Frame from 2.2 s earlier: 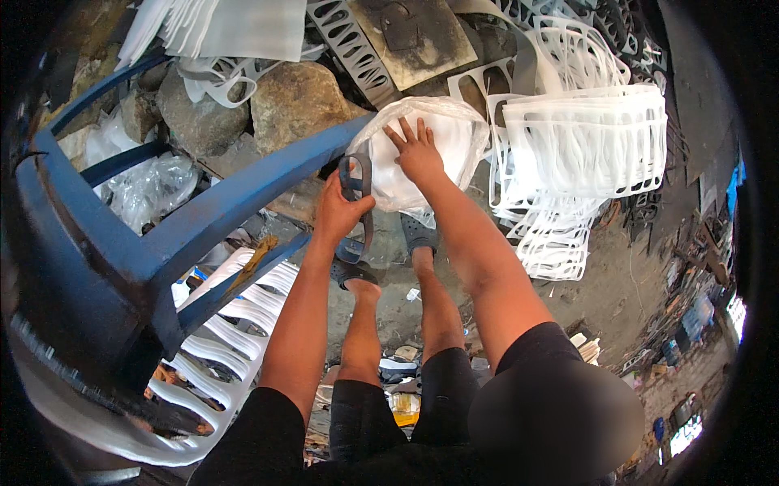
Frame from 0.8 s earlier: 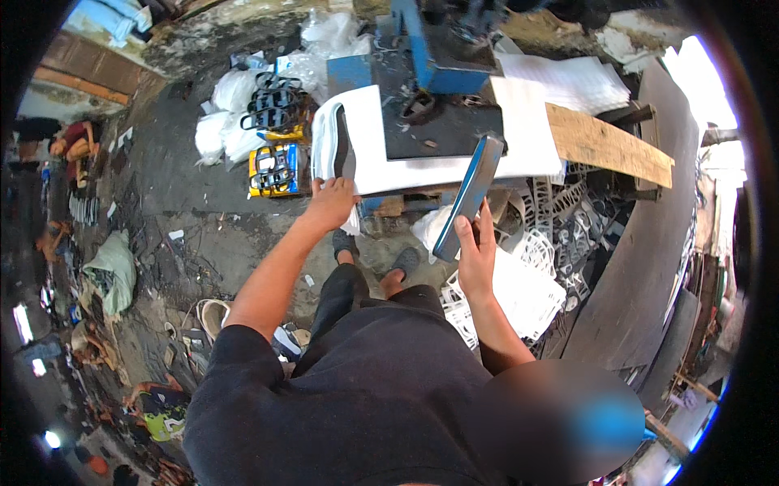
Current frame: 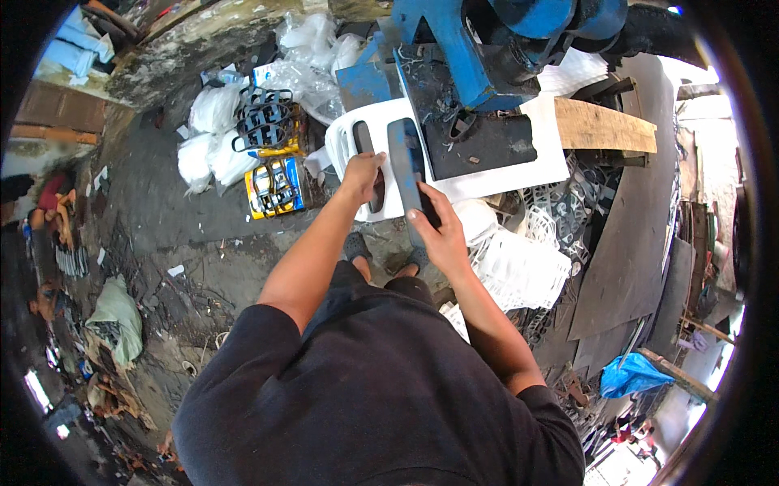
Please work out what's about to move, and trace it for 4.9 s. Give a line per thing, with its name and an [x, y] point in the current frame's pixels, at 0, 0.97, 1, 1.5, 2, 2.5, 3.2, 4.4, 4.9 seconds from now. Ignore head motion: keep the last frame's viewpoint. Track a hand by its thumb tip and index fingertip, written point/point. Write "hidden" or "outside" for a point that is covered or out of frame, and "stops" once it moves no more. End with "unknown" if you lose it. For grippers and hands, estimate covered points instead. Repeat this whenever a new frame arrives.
blue metal sole-shaped cutting die: [409, 174] [395, 156] stops
stack of white foam sheets: [456, 187] [449, 193] [448, 194] [444, 184] [432, 190] [442, 187] [406, 165] [643, 150] [643, 150]
long dark metal press lever: [657, 34] hidden hidden hidden hidden hidden hidden [578, 148] hidden
left hand: [383, 153]/[388, 153] [377, 160]/[374, 154] [376, 159]/[374, 153] [401, 135]/[405, 130] [396, 96]/[398, 93] [397, 112]/[394, 110] [401, 74]/[417, 88] [621, 213]/[614, 202] unknown
right hand: [413, 212]/[422, 188] [446, 208]/[448, 213] [450, 202]/[448, 207] [481, 173]/[473, 175] [439, 186]/[438, 179] [457, 184]/[452, 186] [475, 172]/[468, 166] [608, 235]/[623, 246] unknown

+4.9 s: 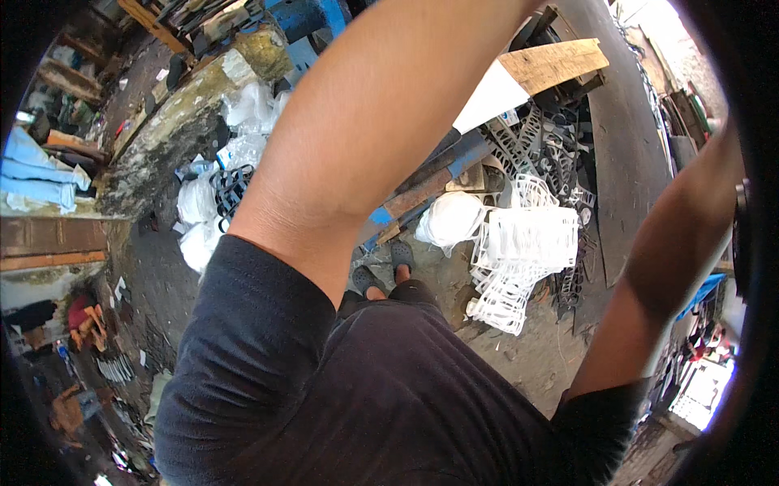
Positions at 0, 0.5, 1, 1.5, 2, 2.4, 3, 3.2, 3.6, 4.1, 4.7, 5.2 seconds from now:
blue metal sole-shaped cutting die: [345, 192] [345, 192] [345, 192] [348, 183] [336, 198] [331, 198] [380, 200] [396, 228] [431, 250] [421, 260] [459, 229] [455, 183]
stack of white foam sheets: [489, 97] [489, 97] [489, 97] [408, 186] [406, 202] [396, 192] [396, 192] [396, 192] [396, 192] [396, 192] [396, 192] [410, 197]
white foam insole cutout: hidden hidden hidden [351, 189] [337, 204] [326, 190] [373, 210] [389, 238] [432, 250] [461, 214] hidden hidden

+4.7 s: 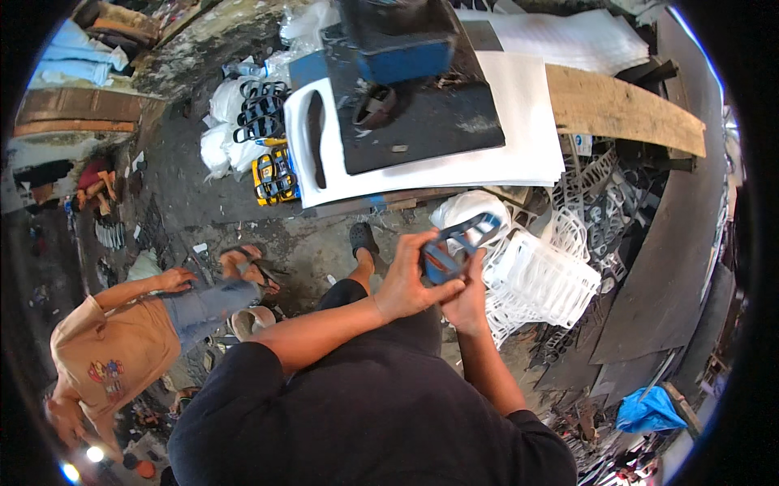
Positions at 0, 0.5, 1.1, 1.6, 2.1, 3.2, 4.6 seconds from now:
blue metal sole-shaped cutting die: [459, 244] [462, 197] [343, 141] [350, 139] [352, 138] hidden hidden
stack of white foam sheets: [420, 174] [438, 175] [438, 186] [440, 187] [426, 180] [395, 183] [395, 177]
left hand: [450, 281]/[428, 231] [359, 143]/[362, 137] [331, 159]/[336, 155] [333, 157]/[337, 153] [332, 149]/[338, 145] [356, 77]/[360, 69] [354, 95]/[365, 98]
right hand: [481, 254]/[462, 236] [403, 250]/[467, 203] [320, 188]/[335, 154] [328, 185]/[348, 154] [431, 169]/[428, 179] [387, 180]/[390, 167] [405, 181]/[418, 182]

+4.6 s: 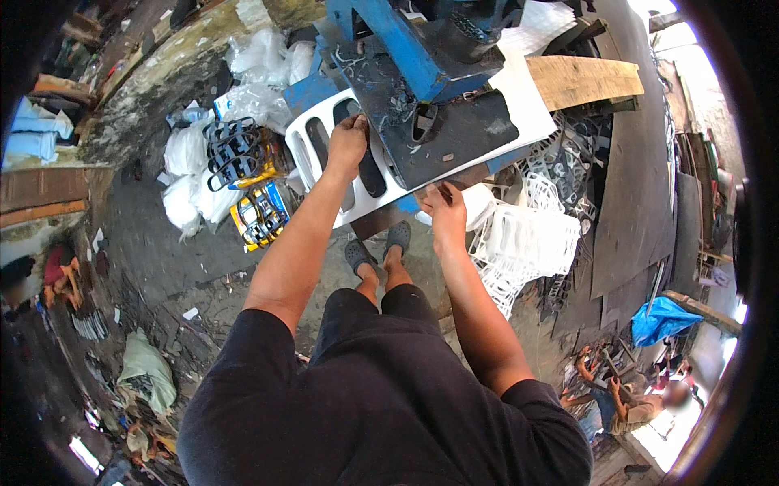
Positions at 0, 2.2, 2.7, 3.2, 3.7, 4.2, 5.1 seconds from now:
stack of white foam sheets: [414, 186] [591, 104] [591, 104] [591, 104] [591, 104] [448, 180] [426, 182]
left hand: [361, 114]/[367, 116] [604, 197]/[607, 185] unknown
right hand: [430, 187]/[437, 185] [582, 197]/[606, 199] unknown

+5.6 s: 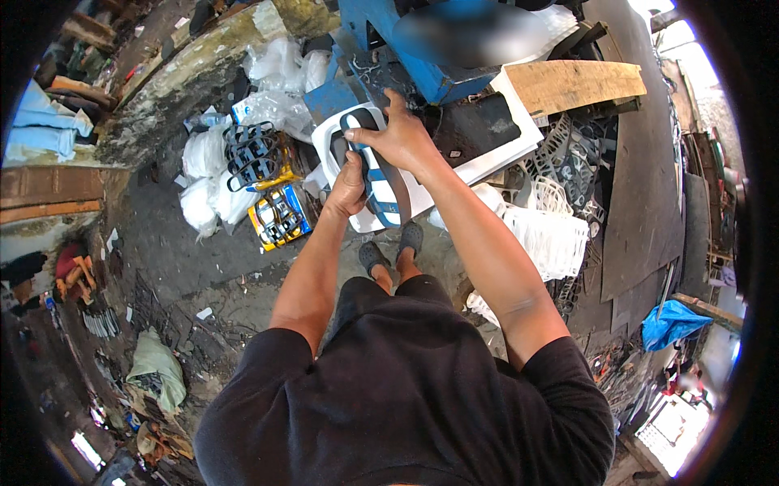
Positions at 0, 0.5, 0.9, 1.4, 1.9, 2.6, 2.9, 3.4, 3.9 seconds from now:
blue metal sole-shaped cutting die: [377, 168] [435, 171] [442, 204] [454, 243] [431, 249] [495, 217] [518, 207] [479, 222] [384, 153]
stack of white foam sheets: [463, 170] [463, 170] [463, 170] [463, 170] [463, 170] [463, 170] [429, 181] [428, 182] [435, 189]
white foam insole cutout: [380, 182] [428, 177] [451, 211] [473, 228] [470, 210] hidden hidden hidden hidden
left hand: [344, 150]/[378, 146] [392, 168]/[356, 136] [456, 228]/[454, 185] [476, 250]/[474, 217] [451, 254]/[438, 229] [473, 242]/[460, 226] [383, 160]/[377, 151] [385, 145]/[387, 143] [366, 166]/[373, 165]
right hand: [351, 136]/[394, 96] [445, 163]/[453, 130] [465, 203]/[471, 190] [495, 224]/[504, 212] [480, 215]/[484, 204] [513, 218]/[499, 213] [528, 221]/[527, 202] [470, 250]/[483, 217] [378, 191]/[384, 163]

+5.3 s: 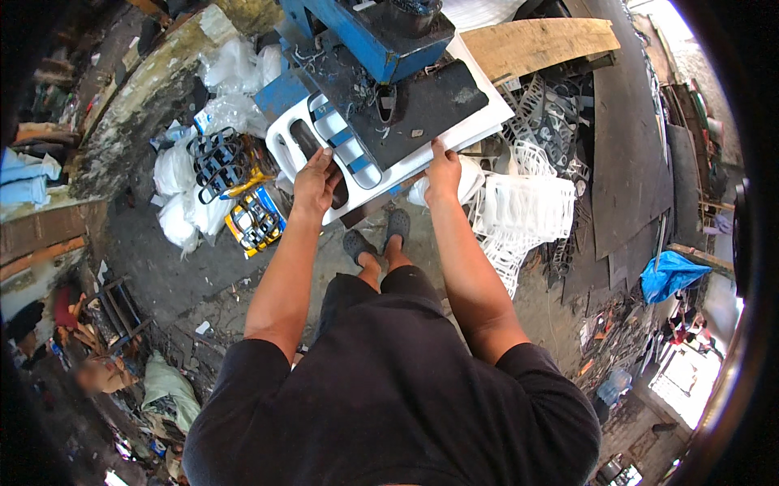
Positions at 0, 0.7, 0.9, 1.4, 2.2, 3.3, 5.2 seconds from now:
stack of white foam sheets: [402, 168] [391, 177] [399, 174] [401, 172] [402, 170] [402, 167] [493, 60]
left hand: [326, 150]/[328, 145] [351, 136]/[350, 131] [317, 108]/[317, 95] [318, 106]/[321, 90] [322, 86]/[323, 81] [329, 114]/[333, 113] [587, 163]/[589, 147]
right hand: [436, 141]/[432, 150] [454, 129]/[449, 127] [422, 160]/[417, 160] [373, 172]/[398, 152] [394, 181]/[419, 157] [422, 154]/[419, 159] [556, 149]/[597, 154]

